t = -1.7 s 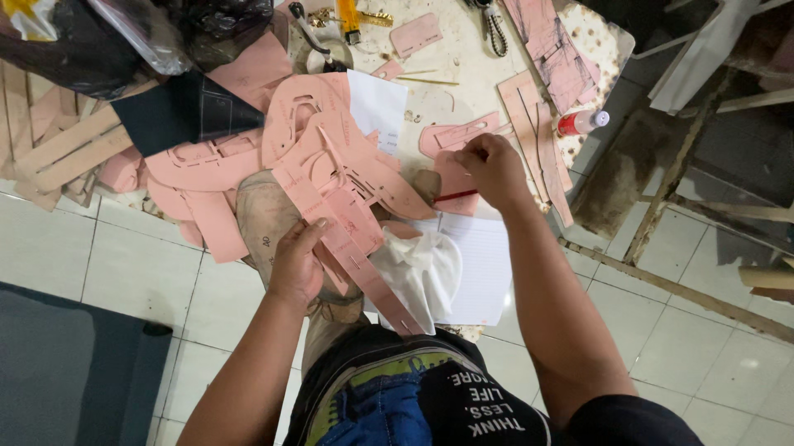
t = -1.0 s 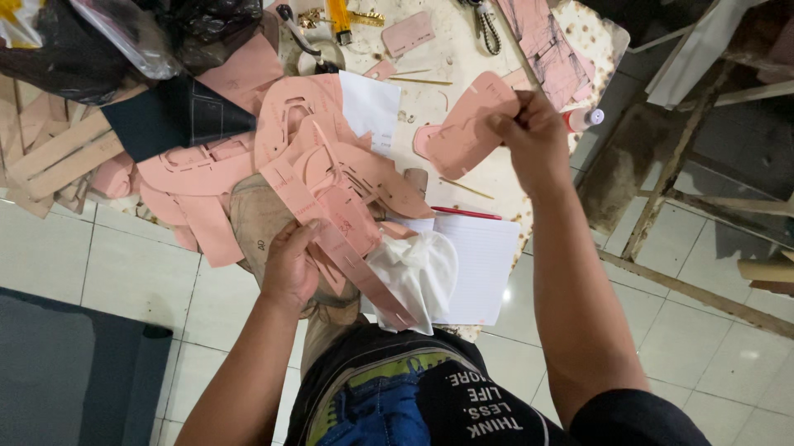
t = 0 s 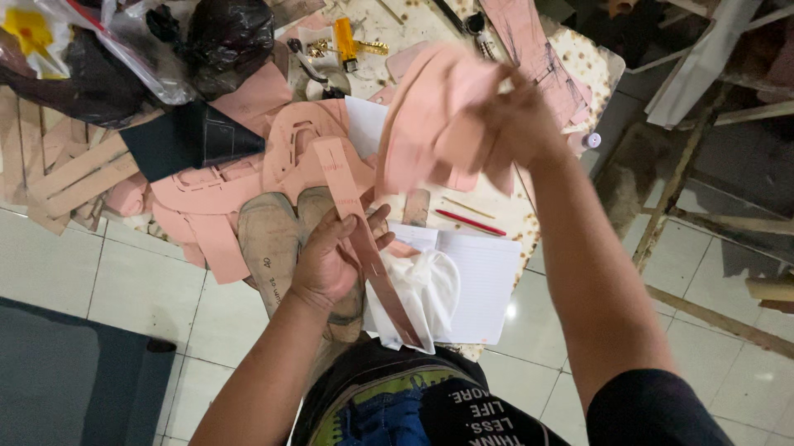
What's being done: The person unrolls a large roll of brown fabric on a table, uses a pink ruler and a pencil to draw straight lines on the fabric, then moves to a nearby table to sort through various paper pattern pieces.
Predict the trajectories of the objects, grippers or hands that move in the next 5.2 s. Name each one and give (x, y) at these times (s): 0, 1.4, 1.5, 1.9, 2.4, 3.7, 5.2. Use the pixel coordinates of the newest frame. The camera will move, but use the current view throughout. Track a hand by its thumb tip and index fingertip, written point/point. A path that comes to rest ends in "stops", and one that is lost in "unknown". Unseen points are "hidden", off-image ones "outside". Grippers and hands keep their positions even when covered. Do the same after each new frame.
long pink pattern strip: (365, 242) (369, 262) (369, 261) (371, 261) (382, 259) (392, 253) (494, 84)
bunch of pink pattern pieces: (434, 121) (527, 65) stops
rounded pink slotted pattern piece: (462, 105) (475, 51) (475, 51) (475, 51) (475, 51) (475, 51) hidden
short pink slotted strip: hidden (462, 145) (457, 156) (443, 156) (443, 148) (417, 204) hidden
left hand: (349, 222)/(363, 197) (352, 239)/(361, 233) (352, 239)/(361, 233) (355, 238)/(366, 231) (371, 233)/(379, 226) (394, 227)/(396, 222) (397, 297)/(399, 249)
right hand: (472, 107)/(491, 62) (471, 187)/(468, 176) (463, 190)/(457, 179) (476, 175)/(475, 156) (465, 180)/(471, 178) (413, 232)/(415, 231) (423, 223)/(421, 187)

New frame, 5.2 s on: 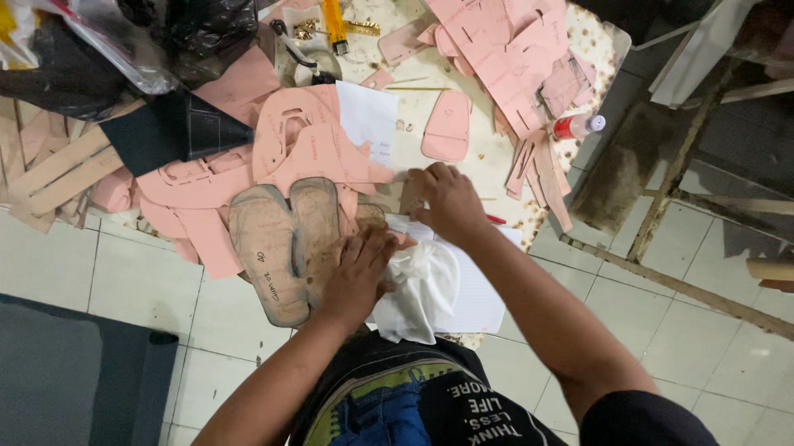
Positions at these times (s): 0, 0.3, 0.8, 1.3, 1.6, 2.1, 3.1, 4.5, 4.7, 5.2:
small pink tapered pattern piece: (447, 125) (447, 125) (446, 118) (445, 126) (479, 73) (473, 93) stops
small brown cardboard tab: (412, 195) (417, 187) (366, 219) (300, 229) (278, 242) (289, 266) (267, 251) (218, 238) (220, 233) (221, 240)
white cloth: (418, 285) (418, 285) (418, 285) (418, 285) (418, 285) (397, 289) (474, 157) (440, 174) stops
U-shaped pink pattern piece: hidden hidden (384, 239) (384, 239) (384, 239) (384, 239) (384, 239) (306, 272) (294, 283) (262, 295)
left hand: (393, 287)/(394, 238) (395, 283)/(388, 234) (364, 234)/(360, 228) (299, 244)/(293, 241) (270, 258)/(262, 258) (277, 277)/(278, 278) (252, 262)/(254, 261) (202, 252)/(201, 249) (204, 245)/(204, 243) (208, 251)/(206, 250)
right hand: (418, 211)/(415, 174) (428, 170)/(427, 165) (418, 153)/(462, 118) (437, 142)/(467, 113) (484, 70)/(510, 49) (354, 255)/(361, 235) (542, 140)/(567, 115) (379, 294)/(361, 253) (378, 290)/(357, 262) (403, 271)/(398, 261)

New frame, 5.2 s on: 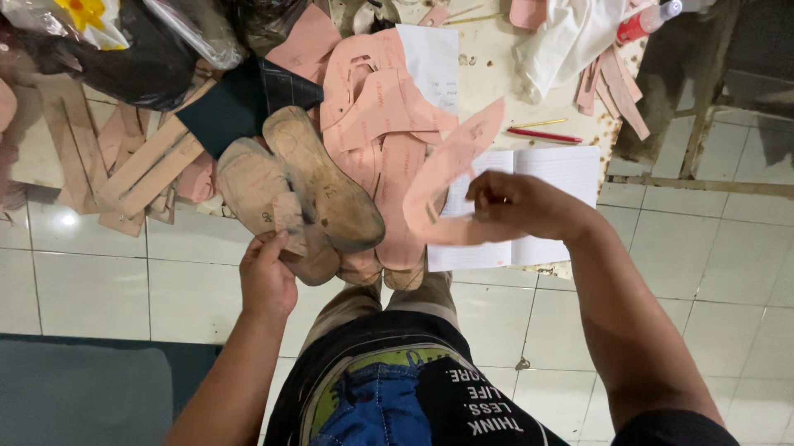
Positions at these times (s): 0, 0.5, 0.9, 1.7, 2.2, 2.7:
small brown cardboard tab: (289, 223) (306, 229) (311, 238) (335, 242) (350, 256) (361, 269)
U-shaped pink pattern piece: (440, 186) outside stops
large pink shoe-upper patterns: (380, 90) (380, 90) (381, 96) (554, 27) stops
bunch of brown and pink sole templates: (313, 192) (313, 192) (313, 192) (336, 205) (479, 188) (455, 216)
left hand: (281, 234)/(279, 234) (297, 241)/(298, 241) (302, 248)/(304, 247) (322, 252)/(323, 252) (338, 270)/(337, 254) (350, 274)/(348, 276)
right hand: (484, 212)/(475, 203) (467, 86)/(483, 55) (438, 150)/(443, 135) (418, 200)/(428, 192) (535, 229)/(538, 216) (495, 249)/(490, 238)

